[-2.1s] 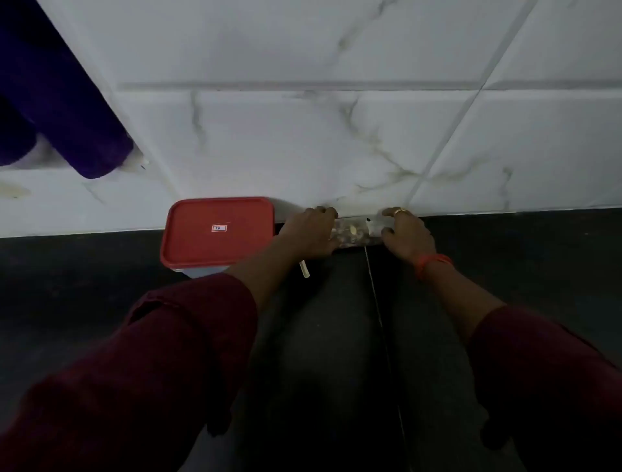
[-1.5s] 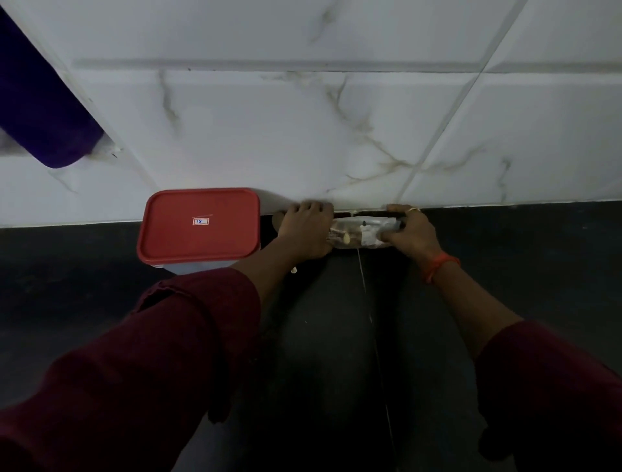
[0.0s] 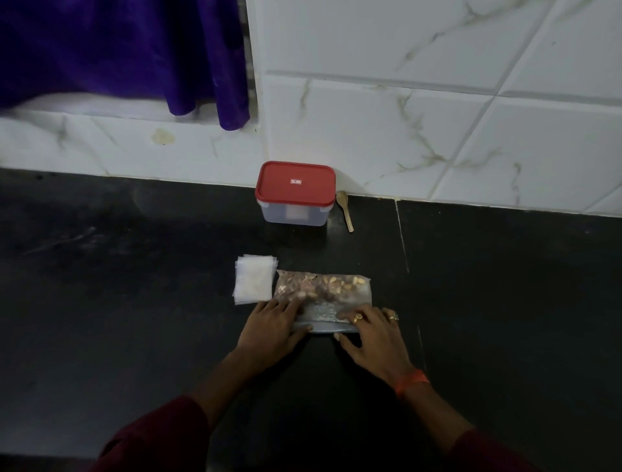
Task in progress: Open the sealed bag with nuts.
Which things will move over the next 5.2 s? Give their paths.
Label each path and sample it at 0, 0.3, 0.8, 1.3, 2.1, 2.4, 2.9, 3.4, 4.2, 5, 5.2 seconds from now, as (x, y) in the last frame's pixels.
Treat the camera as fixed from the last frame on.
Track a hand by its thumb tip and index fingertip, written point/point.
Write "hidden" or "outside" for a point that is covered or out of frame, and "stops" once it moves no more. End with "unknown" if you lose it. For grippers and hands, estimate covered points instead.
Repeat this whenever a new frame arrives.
large clear zip bag of nuts: (323, 300) (322, 307) (319, 311) (319, 315) (321, 311) (324, 308) (327, 299) (331, 302) (330, 311) (332, 301) (330, 300)
left hand: (311, 323)/(302, 307) (296, 336)/(287, 332) (297, 355)/(286, 347) (292, 355)/(287, 355) (269, 331)/(268, 325) (284, 308)/(286, 306) (284, 273)/(294, 281) (296, 300)/(300, 309) (286, 301)/(276, 290) (294, 291)/(306, 264) (288, 289)/(294, 267)
right hand: (337, 334)/(339, 316) (336, 339)/(337, 340) (311, 354)/(318, 353) (298, 358)/(302, 355) (357, 346)/(372, 339) (360, 309)/(364, 304) (373, 272)/(362, 277) (371, 295)/(371, 284) (371, 299)/(376, 292) (377, 302)/(365, 259) (369, 290)/(361, 262)

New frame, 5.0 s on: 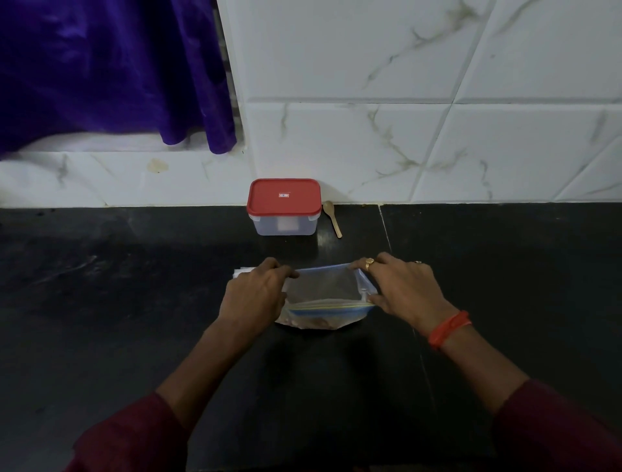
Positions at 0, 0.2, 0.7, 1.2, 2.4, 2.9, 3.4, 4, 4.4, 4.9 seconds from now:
large clear zip bag of nuts: (325, 298) (322, 296) (321, 296) (324, 296) (315, 301) (318, 300) (312, 302) (311, 296) (316, 305) (320, 327)
left hand: (289, 291)/(298, 265) (283, 290)/(287, 269) (282, 289)/(271, 286) (284, 285)/(286, 289) (276, 305)/(276, 306) (281, 303)/(267, 288) (279, 306)/(280, 303) (265, 298)/(284, 294) (270, 291)/(287, 299) (295, 324)/(287, 306)
right hand: (366, 294)/(351, 257) (357, 284)/(348, 259) (349, 297)/(347, 271) (359, 277)/(362, 275) (357, 288)/(357, 284) (358, 298)/(371, 285) (346, 293)/(345, 299) (355, 284)/(350, 289) (360, 286)/(351, 293) (344, 316)/(343, 298)

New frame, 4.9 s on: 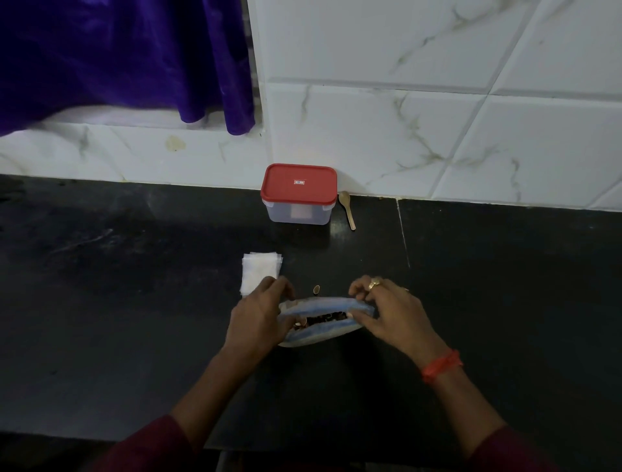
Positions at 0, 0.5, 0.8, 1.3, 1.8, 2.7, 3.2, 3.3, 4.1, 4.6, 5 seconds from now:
large clear zip bag of nuts: (325, 320) (324, 309) (321, 309) (319, 306) (321, 305) (325, 309) (325, 325) (326, 327) (320, 323) (321, 323) (320, 329)
left hand: (300, 315)/(293, 296) (301, 324)/(305, 272) (293, 308)/(280, 288) (282, 301)/(290, 302) (279, 287)/(291, 294) (289, 324)/(286, 303) (300, 332)/(294, 308) (299, 330)/(296, 308) (289, 334)/(294, 316) (283, 325)/(276, 308) (278, 327)/(279, 321)
right hand: (350, 312)/(351, 293) (354, 316)/(350, 271) (347, 304)/(356, 277) (352, 291)/(346, 299) (361, 290)/(354, 298) (360, 319)/(363, 304) (350, 322)/(356, 296) (349, 327)/(346, 299) (346, 332)/(343, 318) (357, 325)/(352, 314) (359, 330)/(363, 319)

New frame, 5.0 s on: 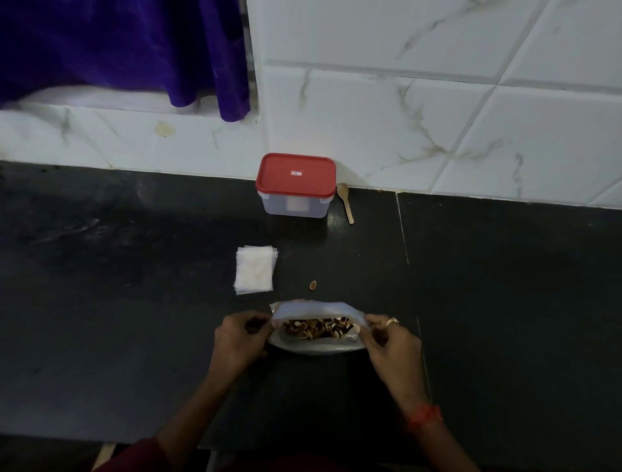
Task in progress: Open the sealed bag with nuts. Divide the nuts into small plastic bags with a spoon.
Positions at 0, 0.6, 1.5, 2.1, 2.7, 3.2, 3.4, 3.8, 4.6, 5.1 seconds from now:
large clear zip bag of nuts: (317, 327) (319, 307) (319, 293) (321, 307) (324, 299) (324, 293) (326, 279) stops
small wooden spoon: (346, 202) (346, 202) (346, 202) (346, 202) (346, 202) (346, 202) (346, 202) (346, 202) (352, 217) (349, 288)
left hand: (273, 325)/(274, 318) (277, 295)/(279, 305) (284, 294)/(290, 291) (290, 296)/(280, 293) (296, 305)/(303, 271) (292, 302)/(299, 284) (297, 291)/(301, 262) (281, 257)/(276, 246) (272, 263)/(266, 251) (262, 258)/(261, 248)
right hand: (357, 328)/(361, 317) (365, 286)/(363, 294) (359, 298)/(368, 288) (365, 306)/(365, 300) (353, 309)/(352, 274) (356, 314)/(349, 288) (359, 297)/(352, 265) (365, 246)/(359, 236) (363, 213)/(362, 206) (377, 273)/(373, 267)

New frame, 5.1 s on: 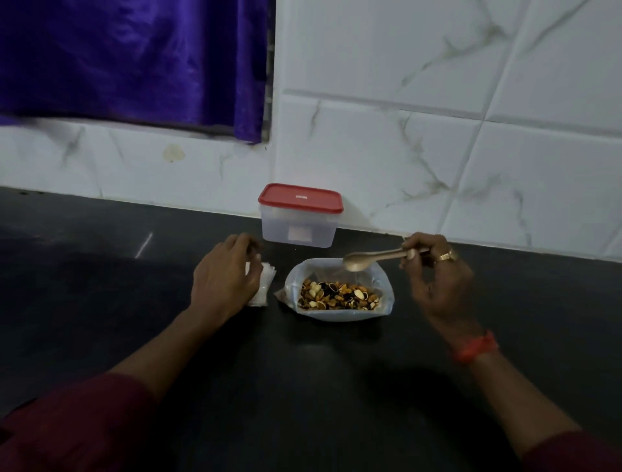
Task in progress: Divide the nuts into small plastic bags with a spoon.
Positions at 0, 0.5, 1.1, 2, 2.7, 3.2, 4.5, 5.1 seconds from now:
small wooden spoon: (381, 256) (363, 281) (354, 290) (354, 290) hidden hidden hidden hidden
small clear plastic bag: (259, 283) (259, 283) (256, 282) (288, 227) (327, 273) (341, 284) (330, 271) (325, 293)
left hand: (259, 257)/(258, 246) (253, 280)/(253, 257) (251, 272)/(253, 258) (266, 231)/(259, 219) (336, 269)/(333, 278) (338, 284)/(334, 295) (304, 259)/(307, 268) (345, 315)/(341, 265)
right hand: (413, 248)/(406, 244) (374, 286)/(361, 277) (373, 277)/(368, 268) (359, 276)/(353, 264) (343, 276)/(335, 264) (359, 278)/(358, 263) (363, 283)/(351, 279) (345, 299)/(330, 287)

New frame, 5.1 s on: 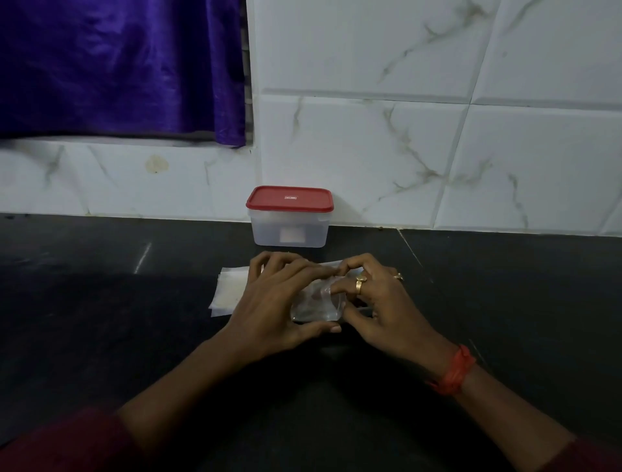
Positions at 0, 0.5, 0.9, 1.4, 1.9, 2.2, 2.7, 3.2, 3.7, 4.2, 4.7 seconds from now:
small wooden spoon: hidden (357, 293) (362, 281) (365, 287) (364, 283) (360, 285) (357, 274) (324, 284) (318, 276) (321, 271) (368, 262)
small clear plastic bag: (317, 298) (292, 288) (287, 295) (283, 300) (278, 300) (277, 304) (278, 296) (283, 301) (285, 296) (280, 289) (273, 308)
left hand: (338, 320)/(331, 267) (314, 306)/(307, 260) (306, 324)/(302, 268) (304, 318)/(299, 265) (298, 314)/(295, 271) (294, 317)/(291, 270) (299, 308)/(295, 270) (309, 312)/(302, 274) (306, 324)/(290, 263) (299, 298)/(294, 272) (308, 321)/(287, 267)
right hand: (337, 302)/(322, 291) (369, 316)/(363, 294) (377, 286)/(369, 275) (380, 285)/(372, 276) (381, 274)/(373, 275) (377, 276)/(369, 275) (393, 263)/(381, 265) (339, 279)/(333, 270) (337, 281)/(328, 266) (346, 271)/(333, 263) (386, 248)/(379, 247)

